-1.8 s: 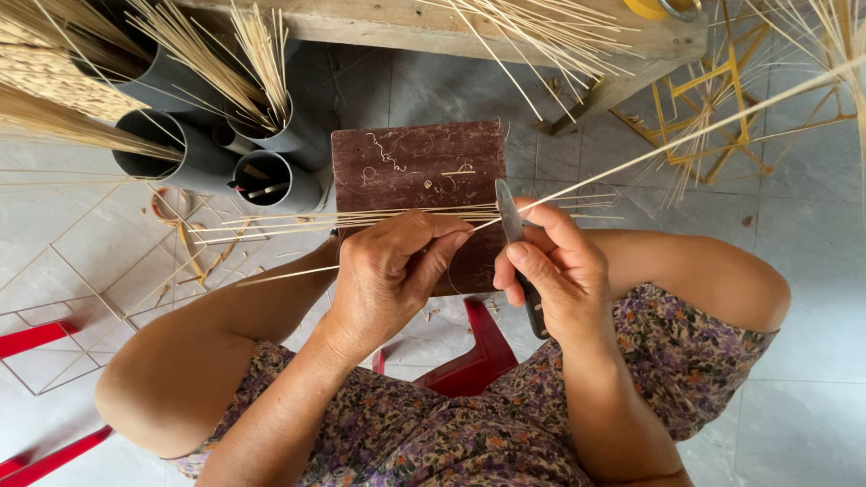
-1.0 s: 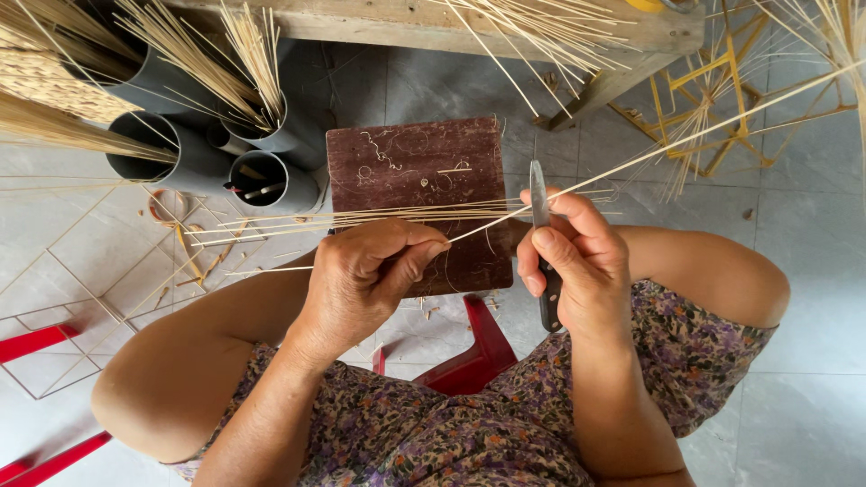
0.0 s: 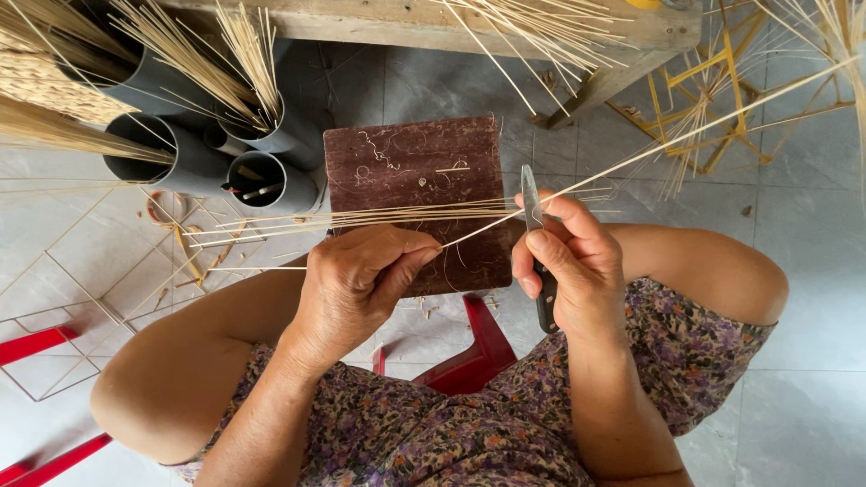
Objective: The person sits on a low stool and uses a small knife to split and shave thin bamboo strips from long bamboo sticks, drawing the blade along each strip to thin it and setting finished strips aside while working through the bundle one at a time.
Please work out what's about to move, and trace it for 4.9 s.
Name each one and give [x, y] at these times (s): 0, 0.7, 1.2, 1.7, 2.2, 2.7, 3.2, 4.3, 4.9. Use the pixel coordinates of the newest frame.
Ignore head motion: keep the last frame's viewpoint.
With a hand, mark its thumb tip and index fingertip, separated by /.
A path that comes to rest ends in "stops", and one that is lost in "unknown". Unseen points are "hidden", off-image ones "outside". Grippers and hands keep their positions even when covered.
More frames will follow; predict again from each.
small black-handled knife: [537, 249] [509, 260] [500, 249] [706, 218] [545, 239] [504, 278] [511, 239] [486, 260] [578, 227]
thin bamboo strip: [539, 203] [528, 207] [494, 218] [436, 213] [509, 210] [494, 187] [487, 210] [450, 227] [388, 247]
left hand: [430, 257]/[431, 244] [451, 254]/[456, 237] [442, 253]/[445, 238] [393, 236]/[396, 228] [423, 252]/[432, 232] [404, 233]/[414, 228] [411, 244]/[420, 237] [418, 252]/[418, 231] [393, 254]/[399, 234]
right hand: [536, 236]/[526, 200] [505, 250]/[499, 209] [502, 250]/[505, 212] [729, 184]/[765, 154] [548, 225]/[549, 186] [499, 268]/[513, 197] [511, 243]/[513, 206] [480, 249]/[471, 209] [584, 203]/[579, 171]

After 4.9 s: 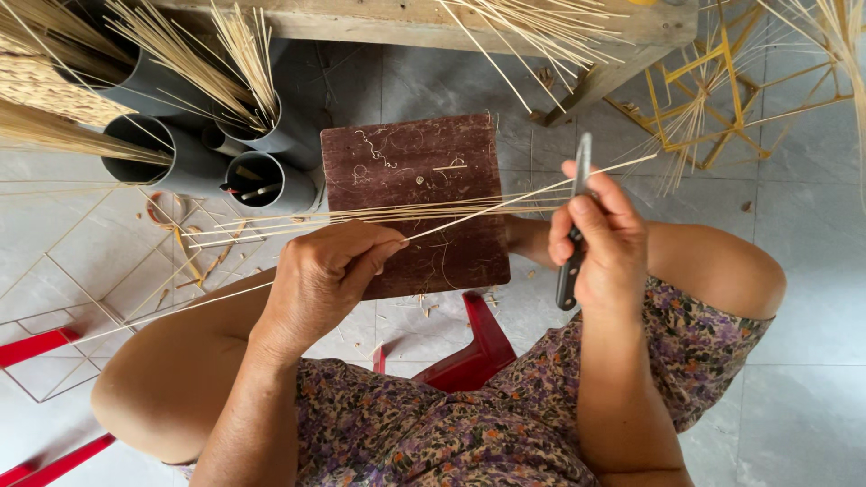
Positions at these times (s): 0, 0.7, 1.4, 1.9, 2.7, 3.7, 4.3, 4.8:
small black-handled knife: [575, 223] [479, 259] [606, 223] [565, 224] [552, 234] [584, 216] [557, 223] [525, 241]
thin bamboo strip: [386, 245] [394, 242] [370, 231] [462, 206] [466, 209] [525, 192] [537, 190] [533, 194]
left hand: [391, 252]/[397, 233] [408, 243]/[406, 228] [387, 228]/[385, 219] [405, 233]/[398, 222] [426, 227]/[422, 220] [421, 242]/[423, 232] [405, 252]/[415, 251] [439, 244]/[443, 240]
right hand: [581, 200]/[576, 167] [472, 245]/[464, 206] [614, 202]/[610, 162] [565, 202]/[556, 168] [552, 215]/[549, 171] [590, 192]/[587, 153] [562, 201]/[552, 174] [521, 224]/[509, 192]

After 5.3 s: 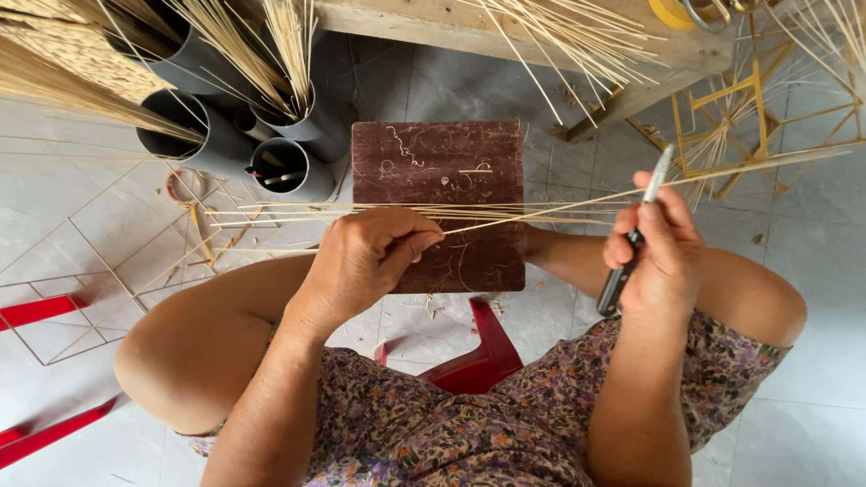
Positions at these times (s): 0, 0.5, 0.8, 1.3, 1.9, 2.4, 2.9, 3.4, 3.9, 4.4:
small black-handled knife: [636, 233] [622, 174] [531, 41] [490, 201] [491, 192] [493, 185] [492, 179] [508, 173] [506, 250] [479, 266]
thin bamboo strip: [541, 212] [639, 102] outside hidden hidden hidden hidden hidden hidden hidden
thin bamboo strip: hidden hidden hidden hidden [407, 173] [394, 166] [362, 167] [373, 186] [426, 193] [437, 220]
left hand: [433, 238]/[433, 228] [352, 176]/[354, 161] [360, 173]/[359, 155] [370, 178]/[370, 162] [404, 195]/[402, 186] [410, 206]/[408, 194] [407, 201]/[408, 188] [399, 182]/[393, 181] [375, 218]/[381, 215] [434, 230]/[439, 221]
right hand: [652, 209]/[648, 181] [656, 122]/[663, 96] outside [473, 206]/[474, 193] [474, 192]/[477, 186] [473, 183]/[479, 177] [473, 170]/[486, 170] [491, 173]/[495, 168] [503, 222]/[494, 175] [466, 246]/[452, 198]

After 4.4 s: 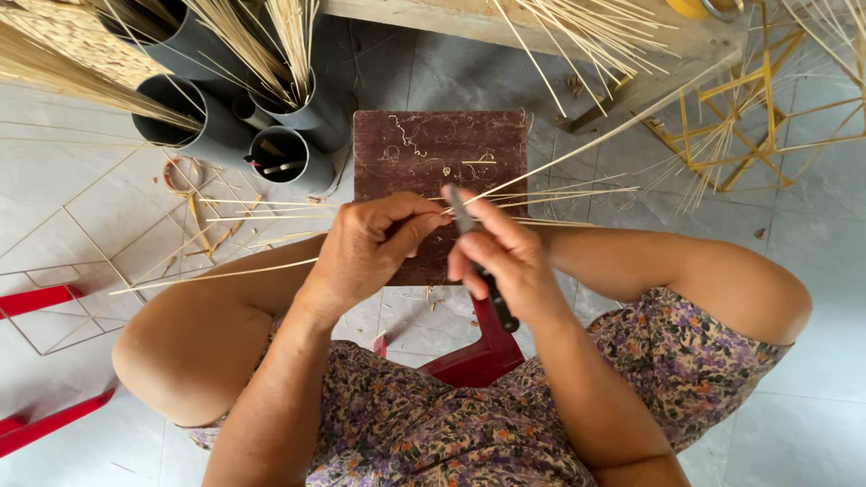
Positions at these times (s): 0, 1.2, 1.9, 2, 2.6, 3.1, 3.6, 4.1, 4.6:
small black-handled knife: [482, 260] [480, 275] [517, 263] [517, 264] [503, 278] [505, 280] [615, 233] [523, 270] [673, 218]
thin bamboo strip: [440, 212] [483, 214] [509, 204] [515, 203] [531, 209] [531, 211] [489, 226] [487, 222] [401, 215]
left hand: [437, 222]/[443, 213] [442, 236]/[450, 233] [447, 239]/[449, 226] [445, 239]/[446, 225] [468, 248]/[470, 221] [461, 247]/[465, 226] [427, 253]/[437, 246] [436, 243]/[442, 236] [394, 220]/[393, 211]
right hand: [469, 238]/[455, 190] [476, 249]/[455, 200] [512, 229]/[487, 194] [513, 232]/[490, 195] [502, 253]/[483, 217] [509, 252]/[487, 212] [630, 208]/[614, 179] [518, 243]/[501, 198] [710, 178]/[715, 141]

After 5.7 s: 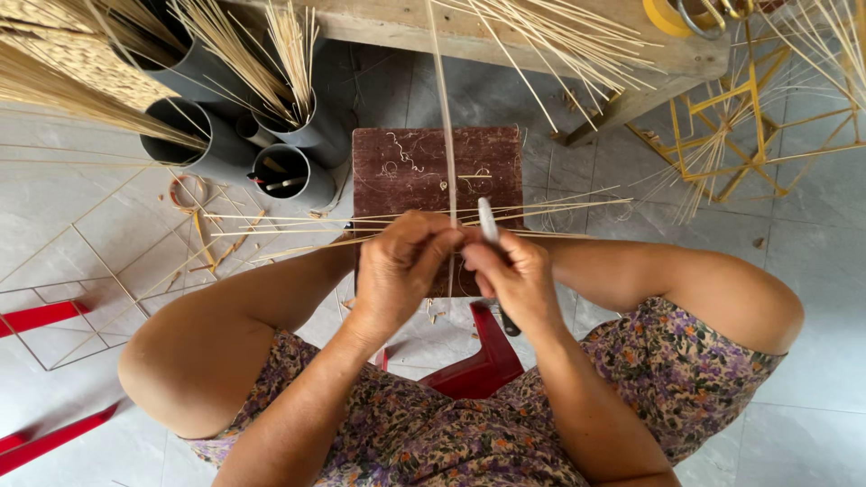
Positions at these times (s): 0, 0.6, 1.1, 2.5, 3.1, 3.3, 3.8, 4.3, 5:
small black-handled knife: [498, 266] [488, 283] [563, 251] [737, 243] [522, 265] [563, 252] [651, 250] [501, 283] [565, 256]
thin bamboo strip: [449, 156] [572, 200] [567, 200] [502, 195] [531, 216] [520, 215] [493, 203] [524, 195] [510, 214]
left hand: [456, 233]/[462, 232] [454, 253]/[458, 244] [426, 251]/[435, 244] [371, 237]/[376, 232] [403, 254]/[415, 251] [395, 251]/[404, 247] [384, 245]/[395, 245] [415, 247]/[427, 246] [390, 250]/[401, 250]
right hand: [472, 250]/[464, 239] [476, 254]/[453, 222] [569, 215]/[544, 193] [795, 206]/[792, 179] [516, 236]/[493, 211] [566, 221]/[546, 199] [675, 211]/[665, 163] [494, 252]/[486, 217] [572, 226]/[557, 191]

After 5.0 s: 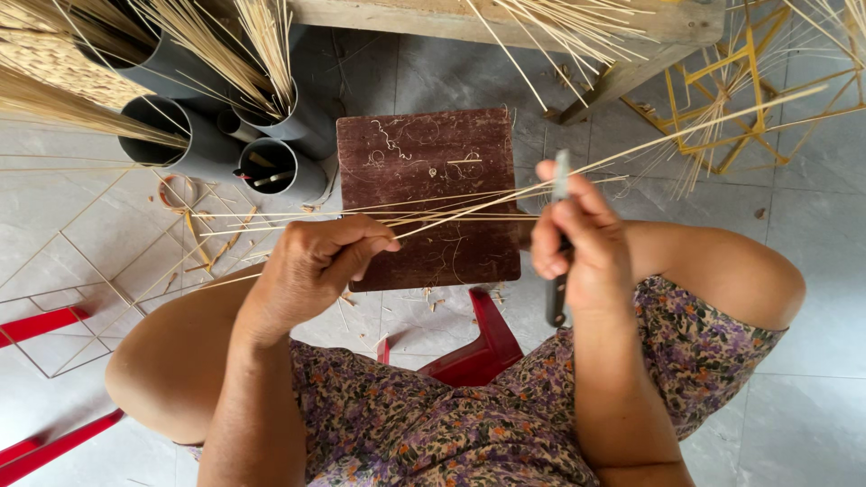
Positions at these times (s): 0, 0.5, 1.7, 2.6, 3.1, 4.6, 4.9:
small black-handled knife: [559, 239] [720, 215] [678, 224] [698, 165] [488, 79] [465, 181] [469, 191]
thin bamboo strip: [501, 199] [337, 220] [457, 192] [648, 87] hidden hidden hidden
thin bamboo strip: hidden hidden hidden hidden hidden [368, 154] [346, 179]
left hand: [380, 242]/[392, 242] [335, 224]/[346, 223] [362, 221]/[369, 212] [379, 195]/[379, 177] [365, 190]/[363, 177] [433, 236]/[425, 225] [431, 194]/[428, 181]
right hand: [565, 208]/[549, 172] [777, 176]/[789, 144] [733, 169]/[730, 140] [742, 109]/[726, 103] [446, 29]/[437, 22] [446, 177]/[446, 169] [447, 191]/[448, 184]

